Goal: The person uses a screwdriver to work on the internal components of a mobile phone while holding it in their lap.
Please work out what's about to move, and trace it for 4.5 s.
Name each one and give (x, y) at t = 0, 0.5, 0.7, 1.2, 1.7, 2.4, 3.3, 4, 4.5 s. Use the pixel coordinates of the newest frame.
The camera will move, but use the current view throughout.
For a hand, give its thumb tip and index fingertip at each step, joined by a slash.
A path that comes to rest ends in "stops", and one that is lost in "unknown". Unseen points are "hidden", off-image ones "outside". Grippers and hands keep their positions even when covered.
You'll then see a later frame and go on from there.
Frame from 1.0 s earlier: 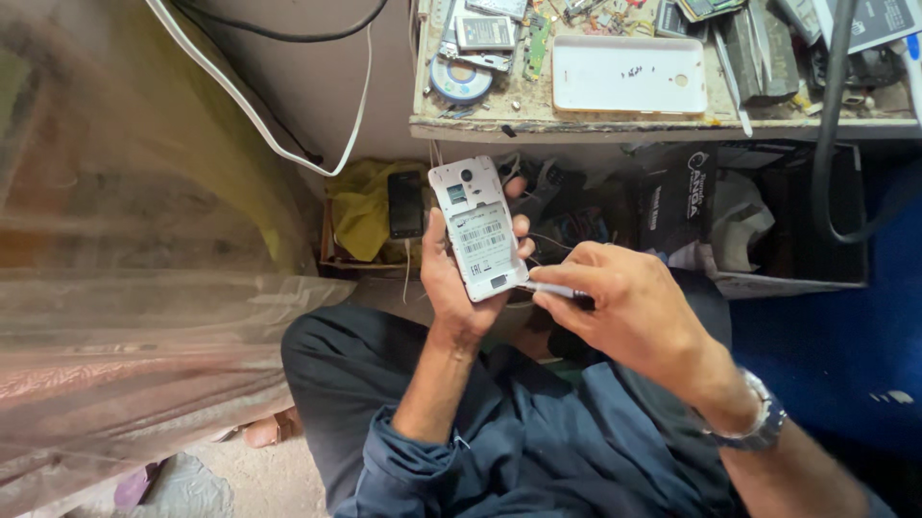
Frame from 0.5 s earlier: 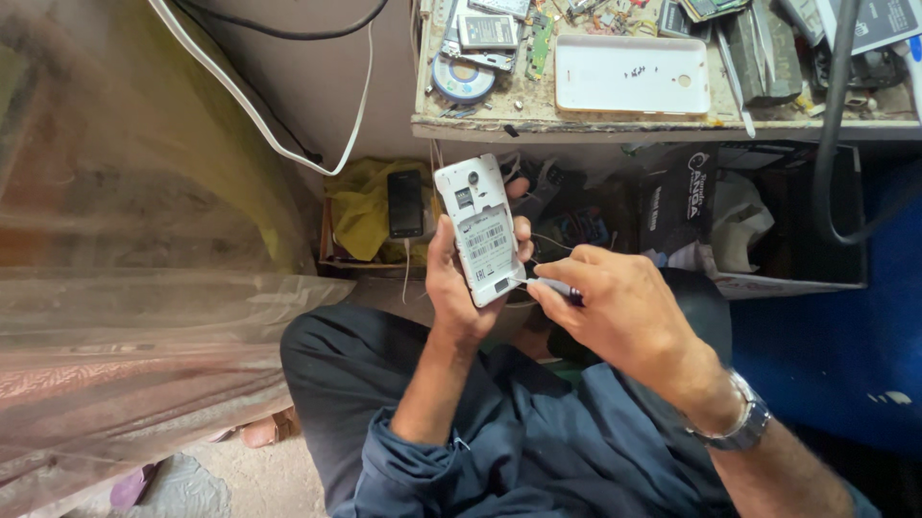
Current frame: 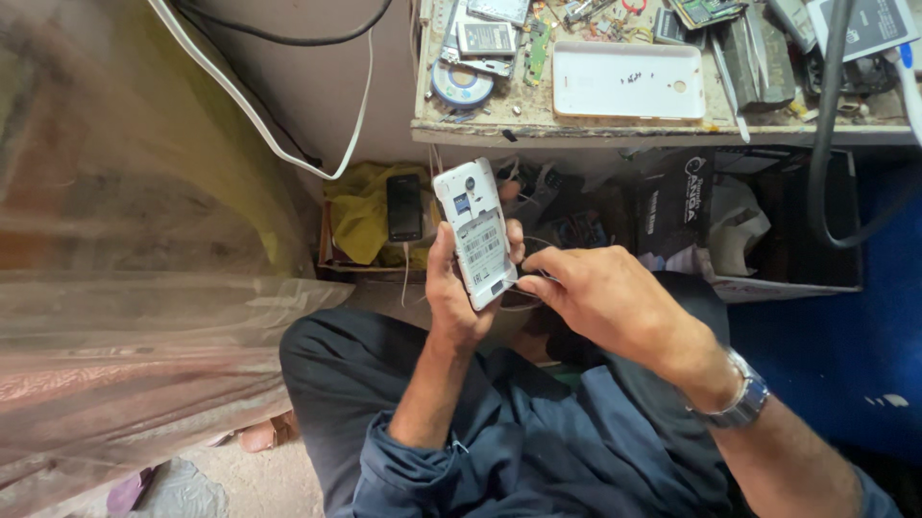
white phone with back cover off: (475, 233) (474, 233) (473, 233) (472, 234) (468, 231) (469, 236) (457, 236) stops
small white-handled screwdriver: (549, 282) (550, 285) (550, 286) (551, 278) (561, 274) (693, 64) (560, 290) (558, 288) (551, 285)
left hand: (438, 224)/(499, 199) (435, 224)/(496, 197) (435, 224)/(492, 197) (434, 225)/(504, 188) (425, 224)/(480, 185) (425, 226)/(477, 187) (405, 225)/(461, 179) (407, 227)/(458, 177) (417, 231)/(477, 188)
right hand: (524, 295)/(526, 267) (529, 298)/(528, 260) (530, 301)/(530, 262) (525, 295)/(531, 258) (542, 287)/(545, 263) (663, 68)/(671, 55) (543, 305)/(541, 281) (537, 295)/(536, 274) (528, 297)/(533, 259)

